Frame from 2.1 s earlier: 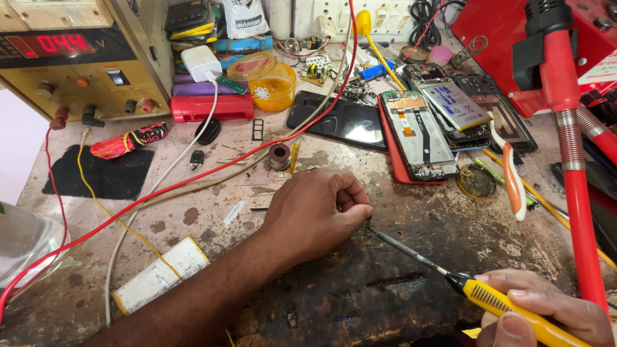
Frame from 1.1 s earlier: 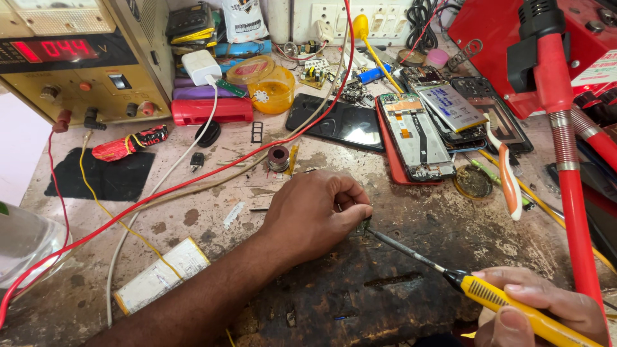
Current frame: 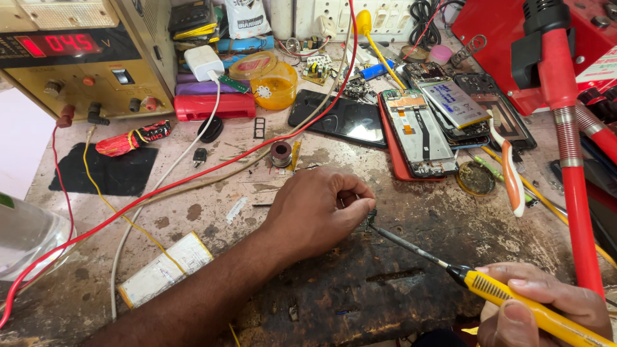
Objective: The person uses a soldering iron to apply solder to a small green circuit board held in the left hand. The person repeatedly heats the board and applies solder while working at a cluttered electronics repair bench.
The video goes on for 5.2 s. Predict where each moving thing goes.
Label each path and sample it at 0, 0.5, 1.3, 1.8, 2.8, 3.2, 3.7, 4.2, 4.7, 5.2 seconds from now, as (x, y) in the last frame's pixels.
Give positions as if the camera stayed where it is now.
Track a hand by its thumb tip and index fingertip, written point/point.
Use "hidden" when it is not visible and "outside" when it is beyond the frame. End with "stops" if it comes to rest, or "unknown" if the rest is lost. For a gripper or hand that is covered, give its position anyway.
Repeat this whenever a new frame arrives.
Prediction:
yellow soldering iron: (477, 282) (476, 288) (477, 290) (478, 291) (596, 177) (564, 17) (555, 5) (503, 42) stops
left hand: (368, 206)/(364, 203) (368, 208)/(362, 205) (368, 209)/(363, 206) (368, 208)/(364, 206) (374, 206)/(374, 202) (368, 205)/(375, 203) (372, 207)/(373, 205) (370, 211)/(375, 201) (379, 201)/(379, 198) (373, 200)/(374, 196)
right hand: (515, 297)/(522, 278) (505, 302)/(509, 280) (496, 294)/(499, 276) (501, 299)/(507, 281) (615, 210)/(612, 201) (582, 2)/(584, 6) outside/(571, 3) (472, 60)/(484, 63) outside outside

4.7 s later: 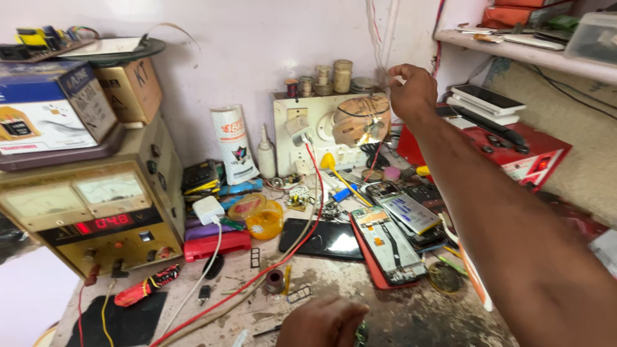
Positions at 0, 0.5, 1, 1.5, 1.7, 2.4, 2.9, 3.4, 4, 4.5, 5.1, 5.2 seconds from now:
round flux tin: (445, 278) (445, 278) (445, 278) (445, 278) (445, 278) (445, 278) (445, 278) (445, 278) (443, 281) (397, 327) stops
translucent white desoldering wick spool: (364, 83) (369, 81) (392, 78) (340, 299) (342, 303) (348, 324) (340, 321) (337, 321) (335, 320) hidden hidden hidden
left hand: (362, 316)/(363, 312) (359, 314)/(359, 310) (357, 312)/(361, 303) (365, 311)/(354, 274) (370, 314)/(362, 294) (374, 327)/(371, 313) (363, 320)/(355, 319) outside/(366, 337) (357, 316)/(360, 315) (359, 318)/(359, 322) (371, 336)/(369, 334) (371, 335)/(366, 335)
right hand: (390, 79)/(391, 70) (386, 89)/(388, 84) (412, 80)/(414, 82) (365, 303)/(362, 300) (374, 305)/(371, 292) (394, 320)/(394, 297) (403, 322)/(396, 307) (390, 342)/(387, 331) (441, 299)/(434, 251) (391, 345)/(385, 293) (392, 333)/(392, 319) (393, 341)/(394, 310)

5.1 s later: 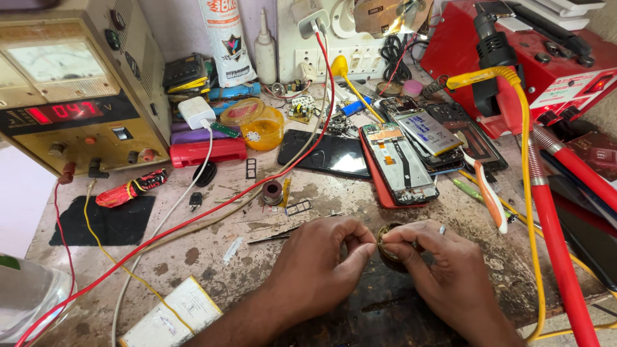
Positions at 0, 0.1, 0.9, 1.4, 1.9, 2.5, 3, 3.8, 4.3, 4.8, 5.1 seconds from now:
left hand: (369, 250)/(366, 249) (368, 249)/(362, 249) (366, 243)/(361, 241) (369, 239)/(365, 235) (363, 239)/(360, 237) (359, 239)/(357, 218) (365, 250)/(351, 222) (362, 245)/(350, 220) (369, 249)/(355, 226) (371, 254)/(359, 228) (373, 259)/(365, 255)
right hand: (391, 249)/(392, 236) (390, 256)/(396, 227) (383, 275)/(416, 235) (379, 274)/(412, 238) (379, 277)/(407, 245) (396, 267)/(426, 218) (391, 281)/(424, 235) (391, 281)/(420, 236) (401, 257)/(401, 238) (394, 256)/(395, 240) (399, 248)/(404, 237)

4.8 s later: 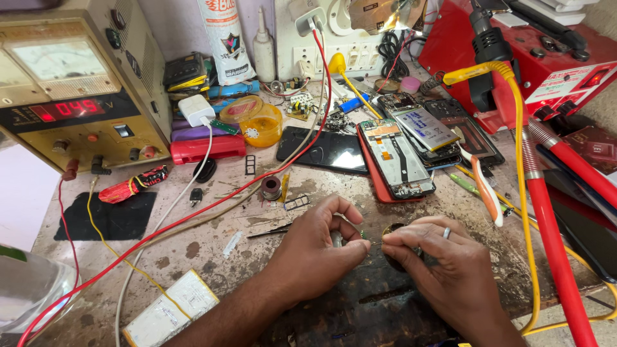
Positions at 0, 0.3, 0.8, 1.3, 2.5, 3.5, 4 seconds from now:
yellow soldering iron: (453, 77) (453, 77) (453, 77) (451, 77) (504, 264) (441, 259) (445, 260)
left hand: (368, 247)/(356, 223) (370, 252)/(362, 248) (343, 238)/(337, 243) (348, 240)/(338, 244) (340, 239)/(324, 256) (339, 243)/(326, 256) (330, 242)/(319, 261)
right hand: (391, 250)/(392, 234) (396, 242)/(401, 231) (442, 162)/(436, 173) (452, 84)/(481, 78) (572, 275)/(556, 266) (487, 258)/(499, 254) (494, 258)/(506, 258)

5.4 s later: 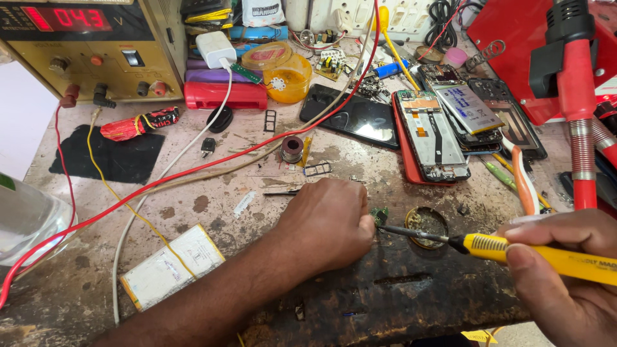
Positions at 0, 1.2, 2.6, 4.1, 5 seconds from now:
yellow soldering iron: (479, 245) (467, 246) (461, 246) (467, 239) (464, 237)
left hand: (366, 222)/(352, 225) (360, 225)/(353, 225) (358, 228)/(354, 231) (358, 232)/(354, 234) (356, 233)/(354, 235)
right hand: (520, 250)/(528, 230) (503, 254)/(517, 236) (495, 253)/(508, 235) (503, 241)/(512, 224) (500, 237)/(508, 223)

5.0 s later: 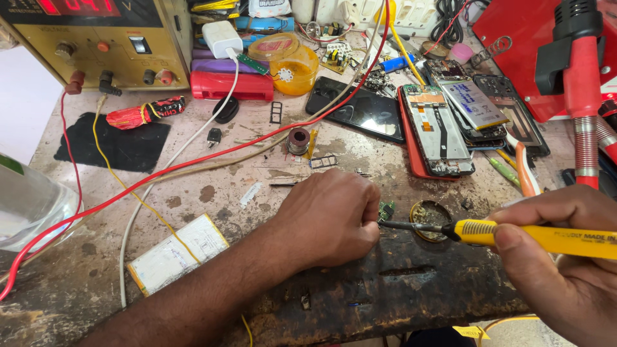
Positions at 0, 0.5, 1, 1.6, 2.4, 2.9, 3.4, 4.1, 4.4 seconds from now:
yellow soldering iron: (470, 231) (469, 228) (471, 232) (576, 257) (529, 214) (535, 202) outside (563, 229) (567, 231)
translucent white desoldering wick spool: hidden hidden hidden hidden (395, 226) (397, 237) (375, 197) (363, 193) (363, 194)
left hand: (362, 225)/(360, 227) (362, 231)/(359, 231) (364, 235)/(360, 233) (373, 208)/(365, 207) (417, 236)/(405, 229) (403, 260)/(419, 216) (414, 213)/(387, 194) (395, 194)/(389, 174) (393, 204)/(389, 177)
right hand: (507, 232)/(516, 217) (503, 227)/(511, 213) (506, 233)/(516, 216) (593, 279)/(584, 257) (451, 256)/(529, 243) (469, 234)/(540, 225) (494, 246)/(566, 246) (513, 254)/(534, 243) (519, 254)/(538, 249)

